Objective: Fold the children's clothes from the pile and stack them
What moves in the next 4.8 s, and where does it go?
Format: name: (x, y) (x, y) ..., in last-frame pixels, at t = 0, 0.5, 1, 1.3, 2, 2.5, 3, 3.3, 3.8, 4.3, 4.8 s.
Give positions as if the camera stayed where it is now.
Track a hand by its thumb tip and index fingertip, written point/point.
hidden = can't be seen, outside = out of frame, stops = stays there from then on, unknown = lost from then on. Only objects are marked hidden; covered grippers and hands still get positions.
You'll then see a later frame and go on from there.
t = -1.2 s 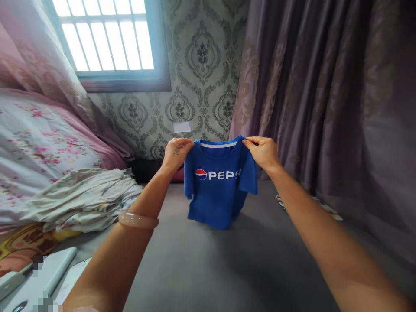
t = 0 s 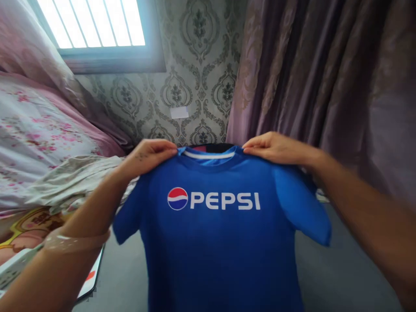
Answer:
blue Pepsi T-shirt: (218, 243) (219, 248) (212, 230) (212, 227) stops
left hand: (178, 153)/(178, 153) (196, 190)/(197, 192) (196, 181)/(195, 183) (196, 181)/(195, 182) (205, 191)/(201, 184) (224, 192)/(226, 188) (239, 195)/(236, 188) (240, 196)/(236, 189) (185, 187)/(185, 185) (176, 196)/(171, 198) (169, 185)/(169, 186)
right hand: (244, 152)/(240, 156) (230, 190)/(227, 191) (226, 184)/(226, 186) (225, 181)/(227, 183) (218, 187)/(219, 183) (244, 197)/(249, 199) unknown

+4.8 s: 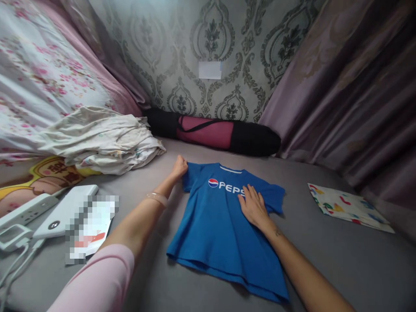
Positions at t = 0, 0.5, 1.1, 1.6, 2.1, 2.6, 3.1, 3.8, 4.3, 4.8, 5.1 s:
blue Pepsi T-shirt: (227, 217) (223, 213) (228, 218) (229, 222) stops
left hand: (186, 161)/(185, 161) (190, 166)/(186, 161) (178, 242)/(175, 229) (176, 255)/(178, 239) (180, 252)/(182, 239) (157, 256)/(159, 247) (155, 265)/(159, 261) (225, 224)/(224, 205) (198, 241)/(203, 219) (174, 249)/(179, 227) (172, 232)/(167, 232)
right hand: (240, 196)/(244, 187) (243, 196)/(245, 187) (295, 254)/(287, 250) (283, 287)/(275, 280) (291, 287)/(279, 270) (297, 300)/(279, 276) outside (245, 203)/(245, 193) (254, 272)/(245, 240) outside (206, 211)/(200, 210)

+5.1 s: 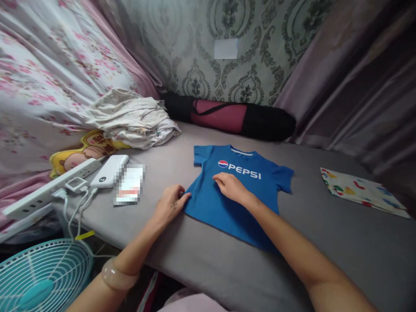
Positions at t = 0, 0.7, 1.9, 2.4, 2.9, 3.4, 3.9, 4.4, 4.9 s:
left hand: (189, 193)/(185, 194) (184, 188)/(182, 195) (184, 207)/(192, 208) (191, 194)/(195, 192) (220, 186)/(219, 173) (203, 196)/(207, 181) (207, 174)/(206, 177) (229, 145)/(228, 144) (227, 145)/(226, 147)
right hand: (218, 180)/(212, 180) (202, 155)/(202, 155) (204, 175)/(207, 164) (188, 246)/(177, 228) (252, 182)/(254, 173) (254, 237)/(247, 213) (280, 233)/(268, 238) (261, 154)/(258, 154) (258, 152)/(256, 154)

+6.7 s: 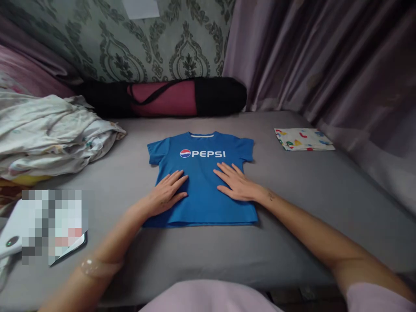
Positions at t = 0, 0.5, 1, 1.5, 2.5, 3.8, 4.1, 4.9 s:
left hand: (186, 195)/(190, 177) (172, 216)/(179, 193) (209, 226)/(214, 218) (213, 218)/(216, 216) (165, 204)/(169, 187) (252, 144)/(252, 143) (245, 131)/(244, 132) (216, 136)/(212, 136)
right hand: (219, 189)/(213, 172) (248, 220)/(237, 200) (250, 203)/(253, 205) (253, 200)/(254, 203) (243, 204)/(241, 186) (253, 210)/(254, 213) (253, 209)/(253, 212) (240, 220)/(227, 218)

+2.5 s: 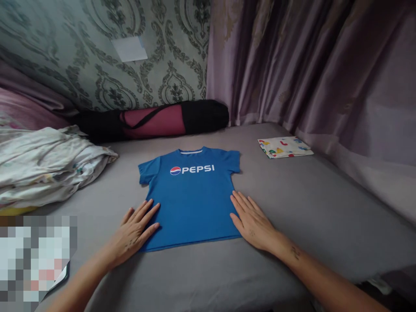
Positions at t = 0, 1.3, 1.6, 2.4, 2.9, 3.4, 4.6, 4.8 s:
blue Pepsi T-shirt: (192, 194) (192, 195) (191, 195) (187, 194) (187, 193) (187, 193) (183, 194) (183, 194)
left hand: (155, 223)/(160, 205) (238, 155)/(238, 154) (230, 144)/(230, 145) (204, 151)/(201, 151) (197, 153)/(196, 149) (207, 202)/(204, 204) (202, 219)/(200, 223) (201, 219)/(201, 221)
right hand: (232, 215)/(230, 196) (242, 219)/(243, 222) (241, 218)/(241, 221) (228, 231)/(215, 230) (223, 247)/(217, 247) (214, 184)/(209, 175) (207, 213)/(206, 194) (207, 239)/(203, 213)

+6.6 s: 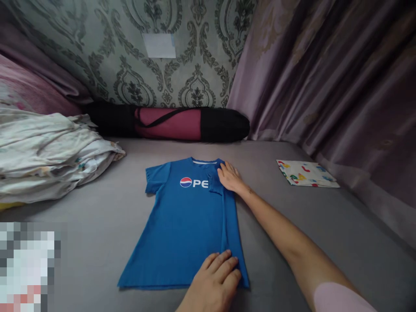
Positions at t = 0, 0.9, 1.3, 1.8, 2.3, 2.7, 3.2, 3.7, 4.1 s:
left hand: (235, 282)/(241, 273) (236, 283)/(241, 272) (237, 293)/(244, 277) (235, 293)/(245, 284) (232, 283)/(242, 279) (222, 268)/(230, 264) (196, 248)/(199, 243) (136, 239)/(136, 231) (141, 240)/(139, 242)
right hand: (218, 169)/(220, 164) (216, 165)/(216, 159) (212, 164)/(216, 159) (208, 176)/(211, 166) (217, 182)/(217, 172) (216, 193)/(216, 180) (211, 230)/(208, 207) (206, 255)/(200, 228) (164, 192)/(160, 198)

